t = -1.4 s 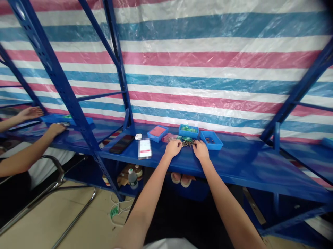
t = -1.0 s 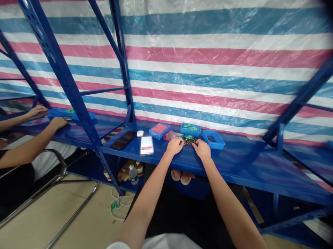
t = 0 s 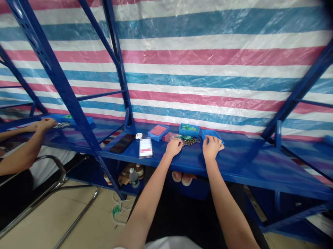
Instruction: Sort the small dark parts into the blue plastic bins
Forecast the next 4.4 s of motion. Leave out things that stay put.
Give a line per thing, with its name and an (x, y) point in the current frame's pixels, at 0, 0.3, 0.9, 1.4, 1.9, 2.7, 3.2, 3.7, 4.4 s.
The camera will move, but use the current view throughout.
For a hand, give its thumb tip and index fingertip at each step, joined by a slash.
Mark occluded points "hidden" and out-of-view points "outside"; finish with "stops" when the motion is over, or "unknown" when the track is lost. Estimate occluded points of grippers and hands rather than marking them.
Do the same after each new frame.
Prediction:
pink translucent plastic bag: (169, 137) (167, 138) (169, 137) (165, 133) (179, 130) (188, 135) (182, 137) (178, 130) (161, 128)
left hand: (182, 143)/(183, 145) (177, 138)/(178, 139) (173, 141)/(170, 139) (164, 136)/(166, 136) (168, 131)/(169, 132) (182, 138)/(179, 138) (180, 136)/(181, 137) (176, 134)/(174, 133) (156, 127)/(157, 126)
right hand: (206, 139)/(204, 137) (202, 140)/(201, 140) (194, 144)/(193, 146) (194, 143)/(192, 145) (193, 142)/(192, 144) (196, 139)/(195, 142) (184, 148)/(182, 142) (189, 143)/(188, 137) (192, 142)/(189, 139)

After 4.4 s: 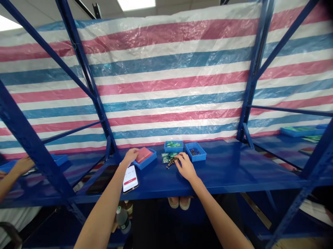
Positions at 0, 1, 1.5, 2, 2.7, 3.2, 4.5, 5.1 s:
small clear and green packet: (166, 158) (166, 158) (166, 158) (174, 155) (173, 155) (173, 156) (169, 157) hidden
left hand: (140, 152)/(141, 151) (151, 154)/(150, 154) (154, 159)/(155, 157) (170, 158)/(171, 153) (174, 156)/(174, 156) (170, 160)/(174, 155) (171, 162)/(171, 160) (170, 161)/(169, 157)
right hand: (177, 161)/(174, 157) (174, 162)/(173, 160) (174, 161)/(174, 160) (180, 153)/(176, 154) (176, 157)/(176, 152) (175, 159)/(174, 155) (175, 162)/(177, 162) (174, 155)/(172, 150)

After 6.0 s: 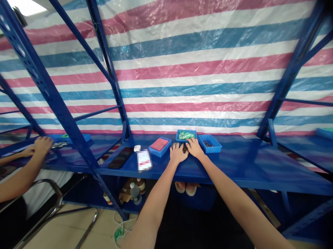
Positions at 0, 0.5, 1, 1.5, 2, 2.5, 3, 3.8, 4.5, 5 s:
pile of small dark parts: (185, 149) (185, 149) (192, 150) (188, 151) stops
left hand: (188, 150)/(184, 144) (190, 152)/(186, 146) (192, 152)/(189, 146) (191, 153)/(189, 149) (195, 158)/(189, 144) (193, 154)/(192, 145) (193, 154)/(192, 149) (193, 153)/(192, 148) (191, 152)/(191, 148) (179, 141)/(180, 142)
right hand: (187, 143)/(186, 139) (193, 142)/(188, 139) (203, 149)/(197, 146) (192, 144)/(193, 143) (196, 141)/(187, 143) (195, 144)/(192, 145) (190, 142)/(189, 140) (201, 142)/(200, 138) (199, 145)/(198, 144) (189, 147)/(189, 145)

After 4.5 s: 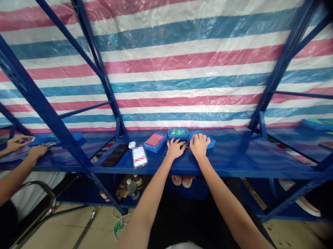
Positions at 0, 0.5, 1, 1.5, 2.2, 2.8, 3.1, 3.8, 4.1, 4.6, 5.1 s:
small clear and green packet: hidden (175, 138) (180, 138) (189, 127) hidden hidden hidden hidden hidden hidden hidden
left hand: (186, 146)/(186, 143) (173, 136)/(175, 137) (179, 142)/(181, 139) (170, 140)/(172, 135) (174, 145)/(178, 144) (183, 151)/(183, 145) (184, 150)/(183, 145) (184, 150)/(183, 144) (185, 150)/(184, 144) (184, 146)/(183, 144) (180, 143)/(181, 143)
right hand: (194, 139)/(192, 138) (184, 141)/(183, 140) (186, 139)/(182, 137) (185, 137)/(185, 130) (181, 148)/(180, 144) (182, 145)/(183, 145) (185, 145)/(183, 143) (189, 139)/(187, 131) (198, 138)/(197, 127) (191, 147)/(188, 145) (188, 142)/(186, 141)

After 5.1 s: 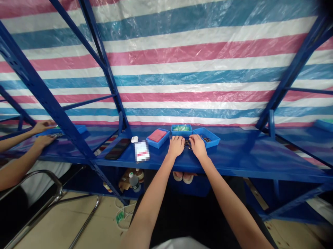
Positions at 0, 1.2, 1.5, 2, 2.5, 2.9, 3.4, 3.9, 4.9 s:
right hand: (192, 139)/(189, 138) (191, 147)/(195, 149) (193, 147)/(194, 147) (193, 145)/(191, 144) (201, 140)/(201, 138) (194, 145)/(193, 142) (192, 146)/(191, 145) (201, 140)/(201, 138) (189, 143)/(187, 142)

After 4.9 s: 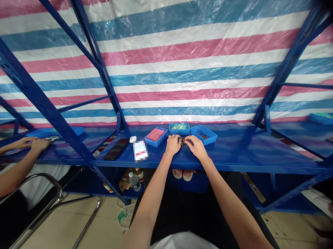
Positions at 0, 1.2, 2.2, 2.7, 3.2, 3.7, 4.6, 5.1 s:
right hand: (187, 141)/(185, 140) (188, 143)/(187, 144) (187, 144)/(185, 141) (199, 137)/(200, 135) (185, 144)/(184, 143) (187, 144)/(184, 142) (191, 141)/(189, 137) (185, 146)/(183, 147)

